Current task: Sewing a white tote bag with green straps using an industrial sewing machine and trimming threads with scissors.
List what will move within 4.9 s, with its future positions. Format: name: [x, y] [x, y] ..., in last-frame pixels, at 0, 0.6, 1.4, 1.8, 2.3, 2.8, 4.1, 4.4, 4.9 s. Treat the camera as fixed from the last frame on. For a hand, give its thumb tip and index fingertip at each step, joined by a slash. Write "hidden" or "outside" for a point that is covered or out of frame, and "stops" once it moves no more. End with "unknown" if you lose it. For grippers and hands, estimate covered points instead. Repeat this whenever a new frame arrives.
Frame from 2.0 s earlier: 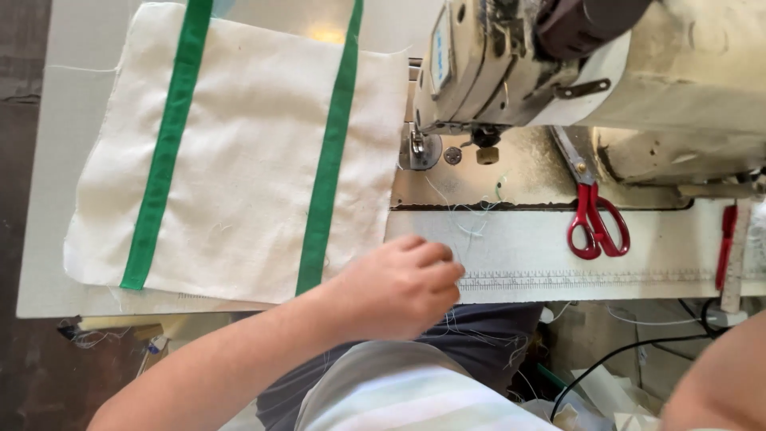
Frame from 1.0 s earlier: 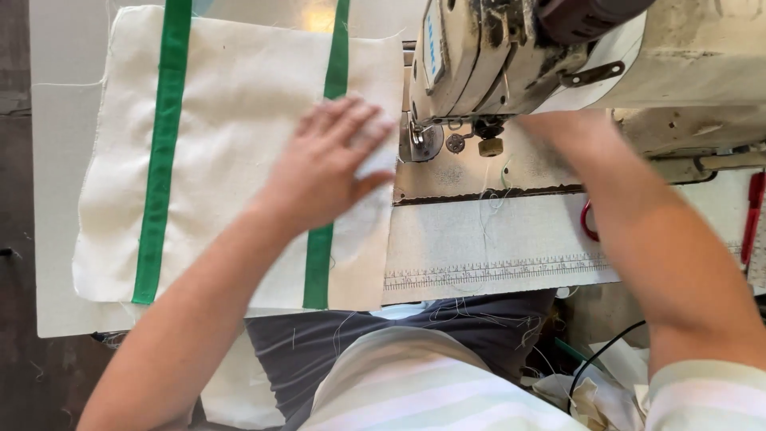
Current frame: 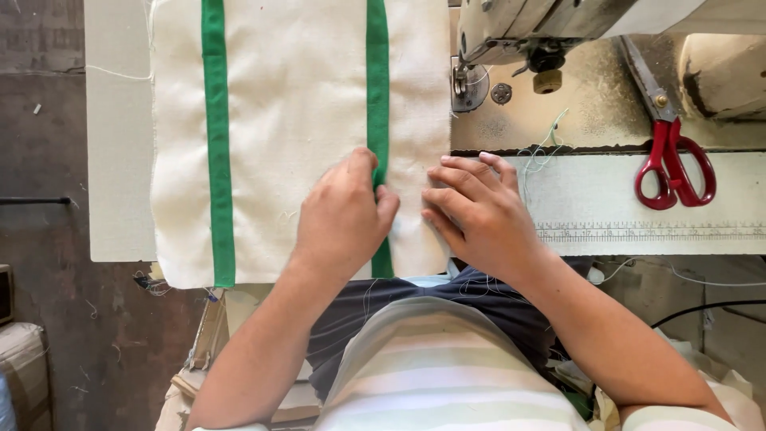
white tote bag panel with green straps: [299, 132] [324, 179] [327, 171] [362, 173] [360, 168] [373, 166] [374, 172] [380, 176] [374, 168]
left hand: [381, 191]/[370, 168] [416, 166]/[403, 127] [443, 72]/[447, 27] [455, 158]/[431, 105] [444, 140]/[442, 82] [465, 143]/[450, 66] [469, 121]/[451, 50] [467, 169]/[459, 113] [470, 170]/[456, 112]
right hand: [424, 208]/[423, 196] [430, 227]/[428, 176] [438, 187]/[437, 120] [463, 164]/[470, 137] [464, 168]/[457, 126] [478, 165]/[471, 120] [485, 162]/[483, 116] [718, 119]/[733, 108] [744, 136]/outside

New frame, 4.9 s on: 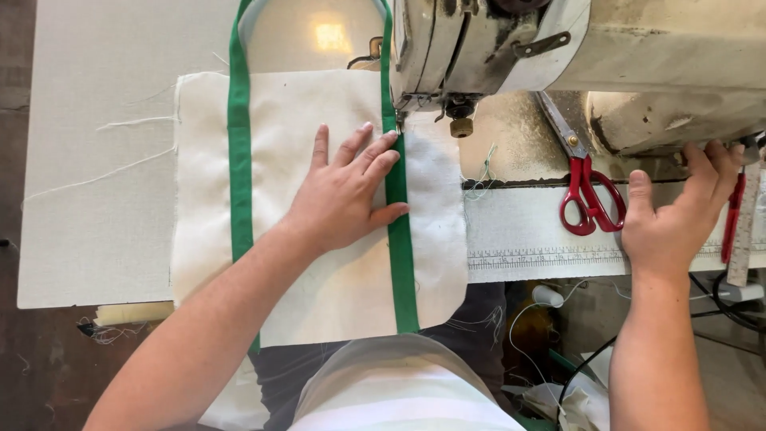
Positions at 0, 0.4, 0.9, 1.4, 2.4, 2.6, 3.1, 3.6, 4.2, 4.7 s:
white tote bag panel with green straps: [320, 206] [317, 195] [315, 195] [316, 186] [318, 177] [321, 183] [315, 186] stops
red-handled scissors: [580, 165] [580, 165] [580, 165] [580, 165] [580, 165] [580, 165] [580, 165] [580, 165] [578, 169] [469, 238]
left hand: [410, 206]/[397, 153] [407, 199]/[396, 147] [404, 194]/[394, 142] [411, 242]/[397, 179] [405, 318]/[402, 241] [401, 322]/[411, 270] [410, 289]/[395, 256] [374, 250]/[375, 250] [335, 202]/[340, 202] [348, 224]/[353, 226]
right hand: [640, 172]/[688, 148] [654, 170]/[662, 157] [504, 124]/[510, 105] [497, 111]/[486, 96] [538, 91]/[504, 84] [522, 111]/[526, 109] [513, 183]/[512, 189] [645, 293]/[649, 265] [591, 211]/[586, 211] [485, 258]/[491, 288]

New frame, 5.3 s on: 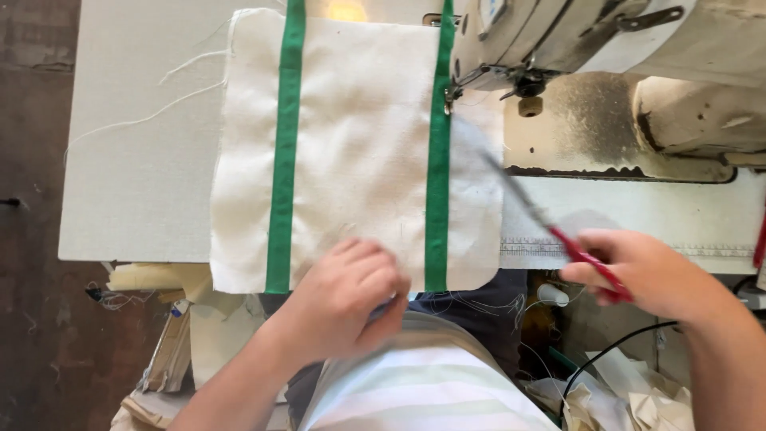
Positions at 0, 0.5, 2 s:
white tote bag panel with green straps: [357, 156] [359, 160] [355, 90]
red-handled scissors: [554, 230] [640, 166] [640, 166]
left hand: [400, 283]/[394, 291] [427, 276]/[417, 216] [444, 210]/[441, 132]
right hand: [559, 268]/[575, 275] [589, 225]/[598, 195] [469, 236]/[455, 204]

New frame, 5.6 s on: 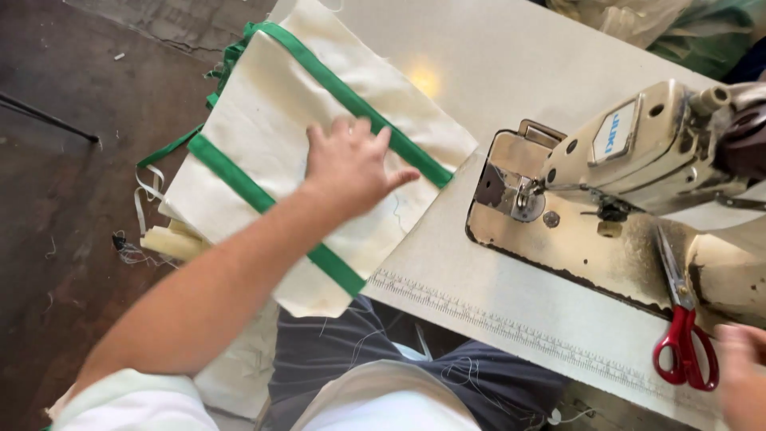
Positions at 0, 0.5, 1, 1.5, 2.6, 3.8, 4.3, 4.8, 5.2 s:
white tote bag panel with green straps: [317, 162] [291, 211] [287, 201] [286, 195] [258, 52] [339, 174] [337, 171] [344, 189] [336, 198]
red-handled scissors: [683, 311] [678, 315] [448, 320] [434, 274] [683, 301] stops
left hand: [419, 172]/[393, 120] [391, 226]/[359, 172] [387, 234]/[365, 178] [380, 237]/[359, 179] [133, 225]/[178, 216] [390, 213]/[385, 187] [419, 167]/[415, 163] [297, 94]/[297, 96] [374, 175]/[380, 158]
right hand: [700, 327]/[713, 322] [673, 370]/[684, 357] [473, 346]/[458, 378] [441, 297]/[439, 322] [431, 234]/[452, 180] [546, 288]/[559, 271] [468, 301]/[474, 274] [427, 308]/[432, 273] [439, 318]/[442, 281]

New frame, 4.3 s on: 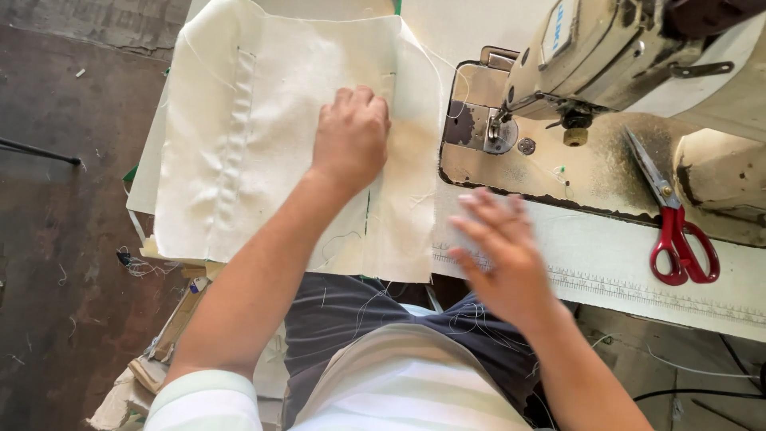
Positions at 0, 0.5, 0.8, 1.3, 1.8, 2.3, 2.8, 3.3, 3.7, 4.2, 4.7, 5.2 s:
white tote bag panel with green straps: [299, 144] [299, 156] [295, 168] [298, 163] [300, 165] [320, 157] [323, 161] [326, 165] [317, 182] [311, 229] [315, 225] [307, 175]
red-handled scissors: [671, 211] [671, 211] [671, 211] [670, 211] [644, 257] [525, 248] [467, 147] [486, 199] [489, 292] [509, 302] [473, 276] [673, 233]
left hand: [383, 124]/[377, 121] [228, 66]/[230, 68] [333, 139]/[335, 121] [402, 130]/[398, 110] [399, 66]/[407, 78] [457, 9]/[446, 2] unknown
right hand: [448, 248]/[449, 220] [408, 262]/[407, 227] [421, 270]/[418, 233] [663, 261]/[686, 233] [637, 287]/[643, 312] [513, 294]/[560, 295] [447, 202]/[497, 184] [461, 238]/[517, 245] [495, 333]/[509, 339] [519, 341]/[510, 355] [476, 315]/[479, 328] [645, 270]/[675, 273]

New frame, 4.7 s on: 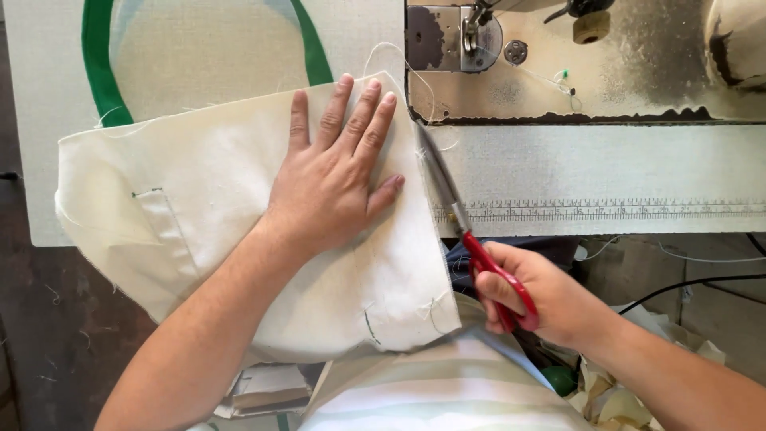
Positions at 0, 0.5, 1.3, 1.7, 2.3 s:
white tote bag panel with green straps: [263, 221] [233, 161] [252, 78] [268, 48] [258, 67]
red-handled scissors: [468, 238] [700, 127] [704, 110] stops
left hand: [403, 178]/[392, 96] [402, 122]/[390, 28] [420, 19]/outside [436, 120]/[404, 33] [387, 156]/[333, 63]
right hand: [478, 282]/[485, 290] [666, 179]/[700, 174] [515, 97]/[550, 49] [520, 132]/[555, 57] [426, 225]/[454, 152]

